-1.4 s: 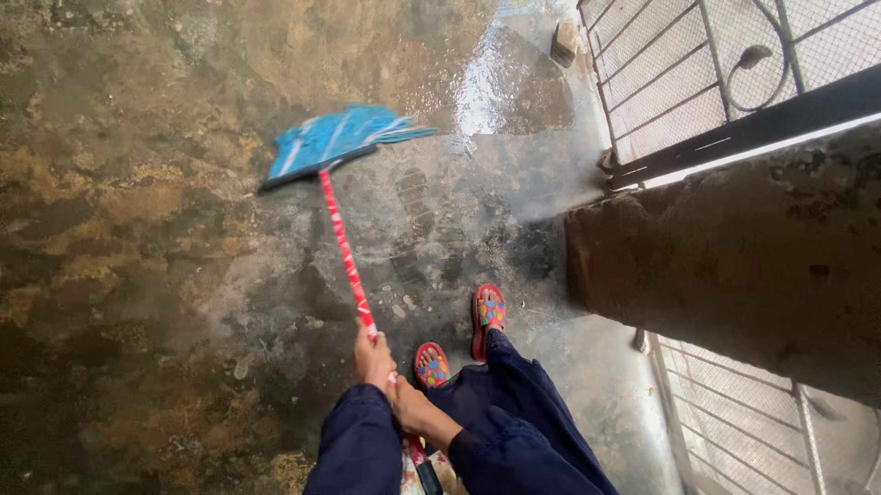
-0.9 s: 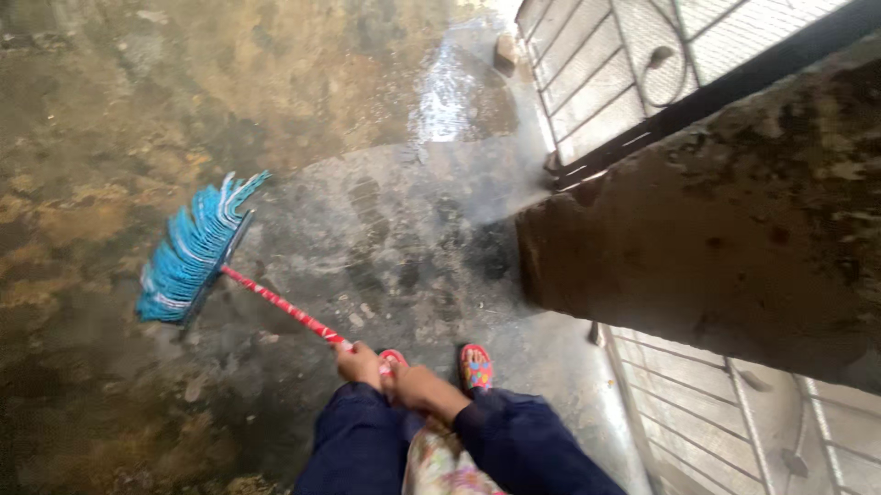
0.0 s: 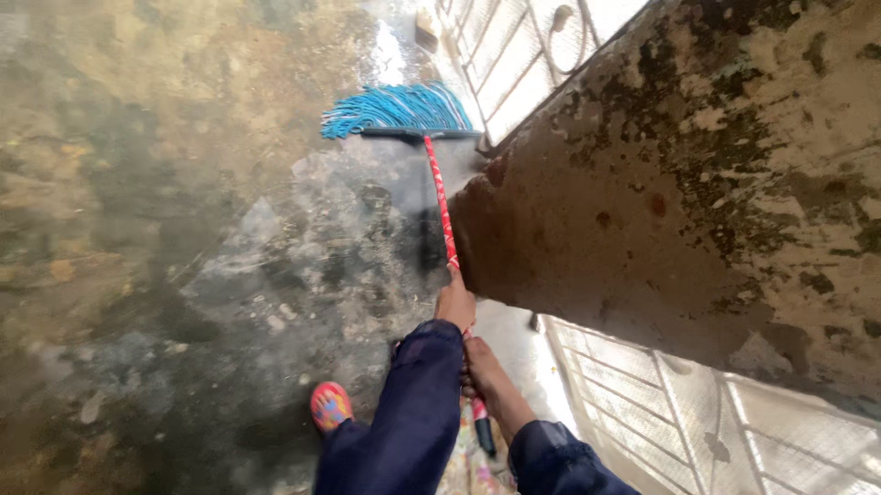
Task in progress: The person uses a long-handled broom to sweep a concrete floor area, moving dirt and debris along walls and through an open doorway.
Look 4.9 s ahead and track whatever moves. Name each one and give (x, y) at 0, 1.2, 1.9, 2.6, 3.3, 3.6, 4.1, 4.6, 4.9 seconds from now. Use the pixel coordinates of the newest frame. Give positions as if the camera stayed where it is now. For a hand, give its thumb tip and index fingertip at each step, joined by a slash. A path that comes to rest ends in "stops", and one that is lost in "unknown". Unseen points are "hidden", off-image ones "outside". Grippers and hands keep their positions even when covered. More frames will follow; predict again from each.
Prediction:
blue string mop with red handle: (443, 213) (198, 421) (431, 353) (435, 453) (424, 418) (385, 375) (184, 484) outside outside
left hand: (466, 292)/(446, 264) (273, 461)/(259, 451) (460, 380)/(454, 375) (438, 385)/(448, 374) (462, 407)/(449, 394) (414, 372)/(409, 366) outside/(193, 478) outside (334, 480)/(331, 476)
right hand: (468, 329)/(466, 357) outside/(319, 491) (472, 452)/(470, 436) outside outside/(460, 472) (381, 451)/(402, 432) outside outside outside

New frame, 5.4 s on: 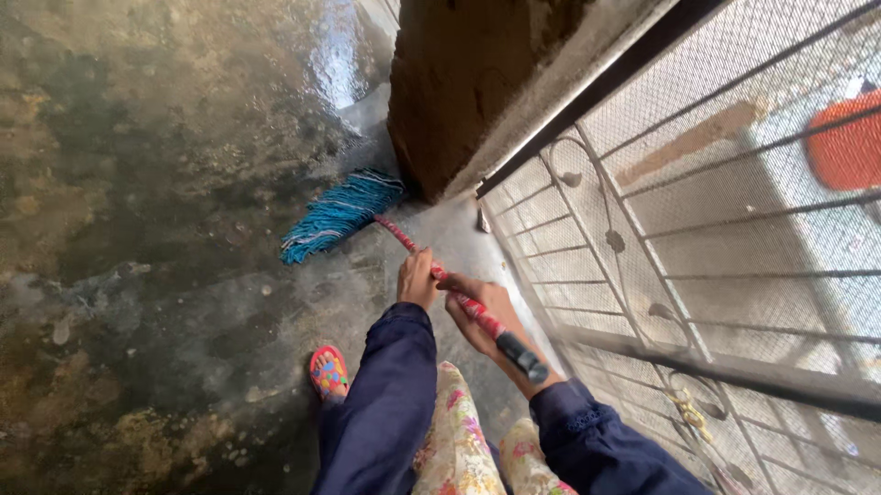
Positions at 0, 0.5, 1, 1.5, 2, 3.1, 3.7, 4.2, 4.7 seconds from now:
blue string mop with red handle: (405, 241) (324, 319) outside outside (468, 445) outside outside (471, 390) (543, 392)
left hand: (436, 266)/(429, 264) (353, 339)/(350, 334) (176, 484)/(171, 475) (276, 483)/(266, 482) (488, 420)/(478, 408) outside outside (502, 388)/(497, 375) (560, 422)/(558, 414)
right hand: (450, 297)/(439, 277) (327, 399)/(328, 374) outside outside outside outside outside (565, 454)/(548, 437) outside/(603, 494)

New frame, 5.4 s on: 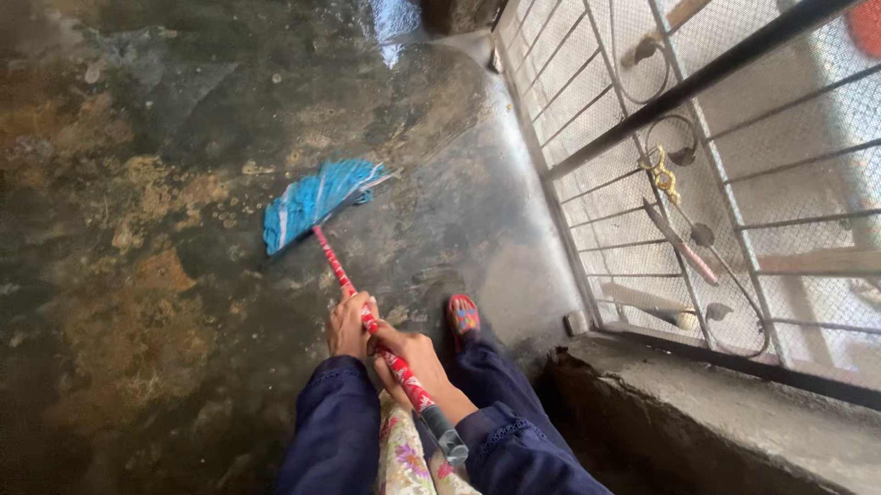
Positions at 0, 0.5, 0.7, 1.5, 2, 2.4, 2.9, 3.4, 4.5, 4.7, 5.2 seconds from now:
blue string mop with red handle: (340, 272) (463, 255) (531, 248) (499, 349) outside outside (547, 427) (570, 474) outside outside outside
left hand: (372, 302)/(368, 308) (503, 273)/(498, 279) (568, 282)/(562, 278) (513, 380)/(506, 372) (375, 485)/(366, 489) outside (583, 435)/(575, 438) (589, 486)/(581, 484) outside outside outside
right hand: (380, 365)/(371, 348) (544, 336)/(531, 321) (609, 334)/(598, 318) (545, 441)/(540, 431) outside outside outside outside outside outside outside

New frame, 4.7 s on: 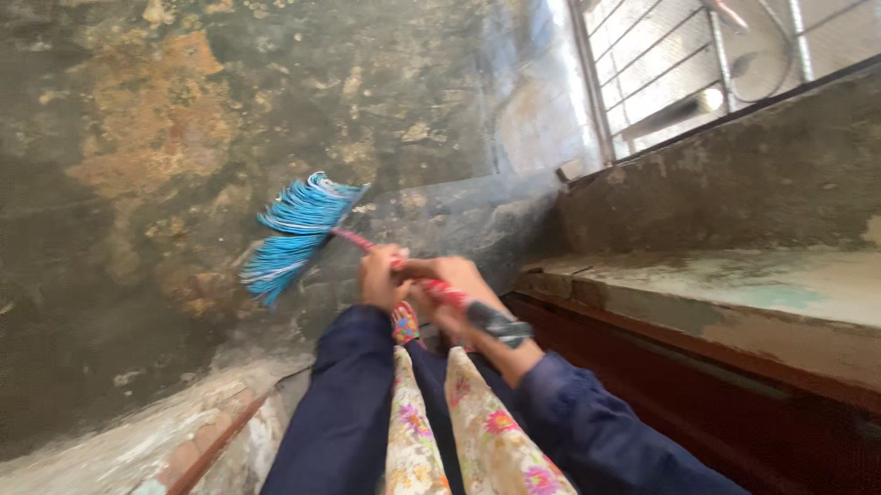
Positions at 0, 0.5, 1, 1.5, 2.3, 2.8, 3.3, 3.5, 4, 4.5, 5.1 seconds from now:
blue string mop with red handle: (362, 243) (564, 252) (475, 312) (260, 362) (434, 303) (569, 249) (569, 175) (564, 120) (561, 19) outside outside
left hand: (414, 268)/(399, 265) (590, 272)/(581, 272) (470, 329)/(468, 318) (285, 368)/(279, 353) (455, 296)/(444, 292) (580, 236)/(568, 234) (563, 177)/(545, 169) (575, 132)/(533, 118) (583, 4)/(541, 29) outside outside
right hand: (415, 287)/(399, 272) (620, 285)/(608, 281) (499, 337)/(493, 335) (217, 409)/(231, 401) (459, 312)/(453, 308) (642, 223)/(630, 223) (649, 112)/(652, 109) outside outside outside outside

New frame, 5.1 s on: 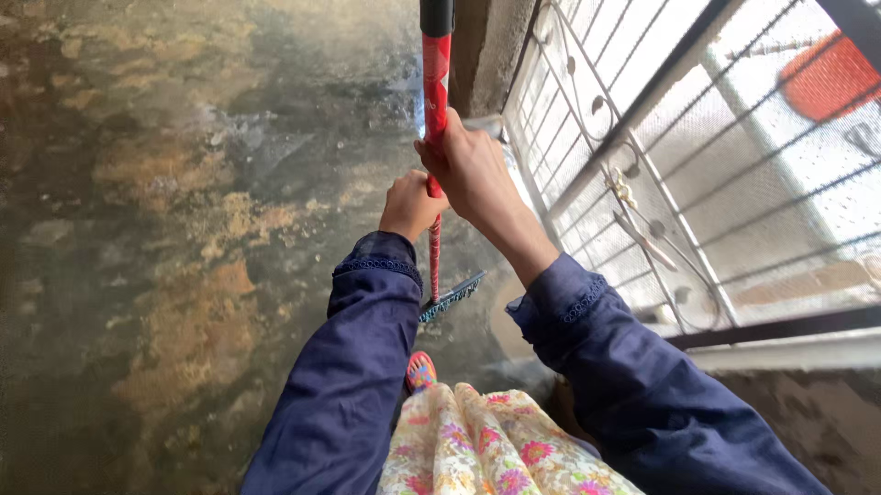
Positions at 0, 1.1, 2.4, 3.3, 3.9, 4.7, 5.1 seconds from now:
blue string mop with red handle: (435, 213) outside outside outside outside outside outside
left hand: (454, 196)/(438, 198) outside outside outside outside outside outside
right hand: (420, 145)/(438, 129) outside outside outside outside outside outside

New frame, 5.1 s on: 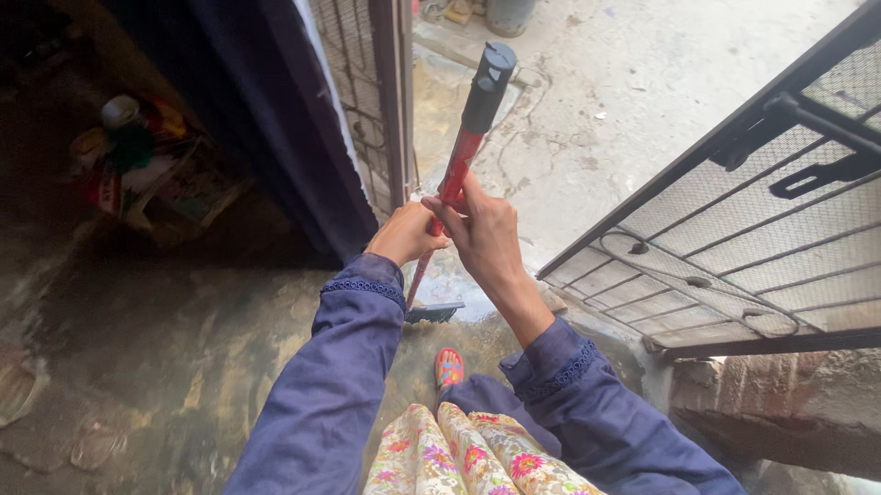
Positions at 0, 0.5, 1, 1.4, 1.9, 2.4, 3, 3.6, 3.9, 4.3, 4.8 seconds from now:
blue string mop with red handle: (432, 239) (502, 141) (556, 57) outside outside outside outside outside outside outside outside
left hand: (448, 242)/(442, 223) (513, 152)/(525, 127) (562, 75)/(581, 53) (588, 18)/outside outside outside outside outside outside outside outside
right hand: (426, 199)/(446, 184) (501, 84)/(523, 71) outside outside outside outside outside outside outside outside outside

